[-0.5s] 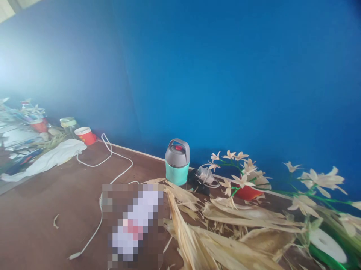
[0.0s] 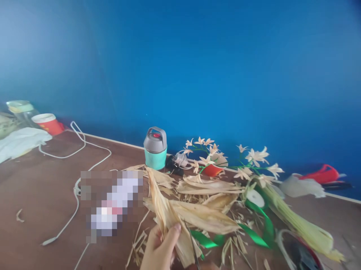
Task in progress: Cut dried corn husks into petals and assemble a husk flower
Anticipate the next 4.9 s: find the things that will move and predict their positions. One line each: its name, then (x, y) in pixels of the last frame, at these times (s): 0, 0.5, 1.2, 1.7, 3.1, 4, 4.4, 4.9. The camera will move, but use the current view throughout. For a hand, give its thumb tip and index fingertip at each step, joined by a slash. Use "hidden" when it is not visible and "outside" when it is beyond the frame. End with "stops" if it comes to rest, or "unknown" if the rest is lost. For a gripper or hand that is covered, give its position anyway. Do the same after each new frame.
dried corn husk: (168, 218) (172, 215) (176, 217) (181, 211) (188, 212) (179, 203) (182, 207) (180, 209)
left hand: (180, 222)/(176, 235) (186, 236)/(182, 241) (192, 251)/(186, 217) (189, 256)/(185, 207) (191, 257)/(191, 214) (192, 245)/(185, 206) (193, 250)/(188, 211) (196, 254)/(191, 216)

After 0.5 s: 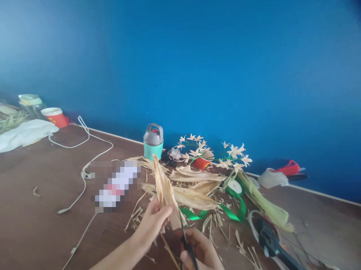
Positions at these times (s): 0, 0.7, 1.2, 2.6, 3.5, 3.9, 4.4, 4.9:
dried corn husk: (165, 191) (168, 193) (172, 189) (178, 189) (171, 182) (173, 185) (172, 187) (170, 186)
left hand: (175, 205)/(172, 209) (179, 214)/(176, 194) (176, 217)/(176, 187) (178, 218)/(180, 191) (178, 209)/(176, 186) (179, 213)/(178, 189) (181, 215)/(180, 193) (181, 214)/(178, 191)
right hand: (183, 255)/(177, 240) (184, 249)/(179, 235) (186, 248)/(180, 235) (185, 246)/(180, 231) (188, 256)/(179, 239) (183, 255)/(179, 237) (182, 253)/(180, 232) (183, 249)/(182, 231)

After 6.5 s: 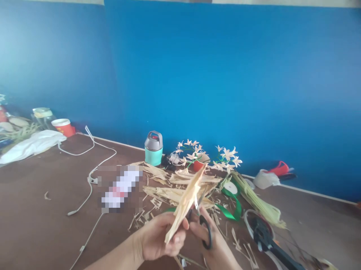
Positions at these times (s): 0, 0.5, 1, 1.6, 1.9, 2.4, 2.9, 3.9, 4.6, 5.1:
dried corn husk: (187, 201) (196, 190) (199, 187) (168, 165) (165, 165) (169, 167) (170, 167) (173, 162) (177, 166) (178, 164)
black-handled scissors: (201, 219) (208, 194) (213, 193) (208, 200) (199, 205) stops
left hand: (181, 220)/(185, 228) (192, 200)/(193, 196) (206, 216)/(206, 205) (184, 175)/(183, 175) (181, 175)/(179, 177) (187, 181)/(185, 183) (187, 180)/(184, 183) (187, 181)/(184, 171) (188, 182)/(185, 172) (188, 186)/(186, 172)
right hand: (192, 226)/(190, 210) (197, 200)/(201, 191) (202, 198)/(207, 186) (202, 206)/(198, 198) (197, 212)/(190, 207) (194, 208)/(189, 204) (195, 206)/(190, 205) (194, 208)/(190, 206) (195, 207)/(191, 205) (194, 210)/(191, 206)

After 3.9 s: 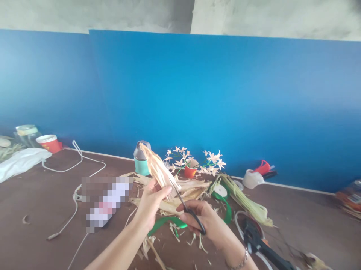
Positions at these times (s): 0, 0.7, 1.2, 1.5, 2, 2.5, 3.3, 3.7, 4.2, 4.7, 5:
dried corn husk: (159, 170) (163, 173) (164, 172) (165, 171) (167, 171) (170, 174) (172, 175) (171, 175) (164, 169) stops
black-handled scissors: (186, 208) (185, 208) (186, 209) (187, 209) (188, 212) (188, 212) (190, 213) (189, 213) (191, 216) (189, 215) (189, 213)
left hand: (173, 187)/(170, 178) (174, 188)/(172, 178) (174, 193)/(173, 179) (173, 194)/(173, 177) (173, 196)/(175, 179) (174, 199)/(176, 179) (175, 204)/(178, 183) (175, 206)/(179, 183) (174, 193)/(171, 175) (174, 196)/(173, 178) (173, 196)/(173, 178)
right hand: (179, 214)/(178, 213) (179, 212)/(178, 211) (179, 216)/(179, 213) (180, 218)/(179, 214) (180, 224)/(181, 218) (180, 228)/(179, 219) (182, 232)/(181, 223) (183, 227)/(178, 219) (183, 232)/(179, 218) (183, 225)/(178, 209) (184, 222)/(178, 209)

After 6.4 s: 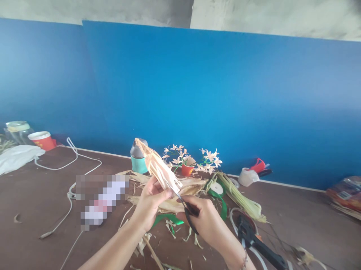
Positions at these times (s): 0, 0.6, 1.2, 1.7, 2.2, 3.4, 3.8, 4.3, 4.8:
dried corn husk: (159, 169) (160, 171) (160, 173) (160, 174) (161, 174) (156, 166) (163, 174) stops
left hand: (174, 191)/(171, 179) (177, 191)/(171, 179) (177, 192)/(172, 183) (177, 193)/(173, 182) (178, 193)/(174, 183) (169, 184)/(167, 174) (176, 192)/(174, 182) (178, 194)/(177, 184) (178, 194)/(177, 185)
right hand: (180, 215)/(175, 206) (179, 214)/(174, 204) (178, 213)/(173, 199) (179, 213)/(172, 199) (180, 213)/(172, 201) (184, 221)/(182, 220) (174, 219)/(174, 212) (171, 214)/(175, 213) (172, 213)/(177, 214)

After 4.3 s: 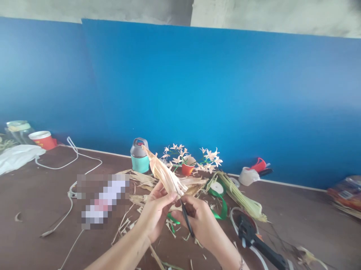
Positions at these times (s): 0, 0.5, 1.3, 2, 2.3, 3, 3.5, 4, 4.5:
dried corn husk: (165, 175) (165, 175) (160, 163) (162, 166) (165, 167) (166, 170) (166, 170) (160, 166) (158, 168)
black-handled scissors: (184, 209) (184, 210) (194, 210) (194, 211) (194, 211) (194, 211) (194, 211) (196, 211) (189, 211)
left hand: (178, 193)/(177, 183) (178, 193)/(177, 184) (169, 188)/(169, 174) (170, 190)/(171, 175) (171, 192)/(174, 178) (172, 193)/(174, 180) (173, 195)/(174, 181) (171, 188)/(171, 176) (171, 188)/(169, 180)
right hand: (171, 213)/(175, 212) (172, 212)/(177, 213) (187, 219)/(187, 220) (188, 221)/(188, 222) (189, 221)/(188, 222) (190, 221)/(191, 225) (190, 222)/(191, 224) (191, 222)/(191, 221) (183, 223)/(185, 222)

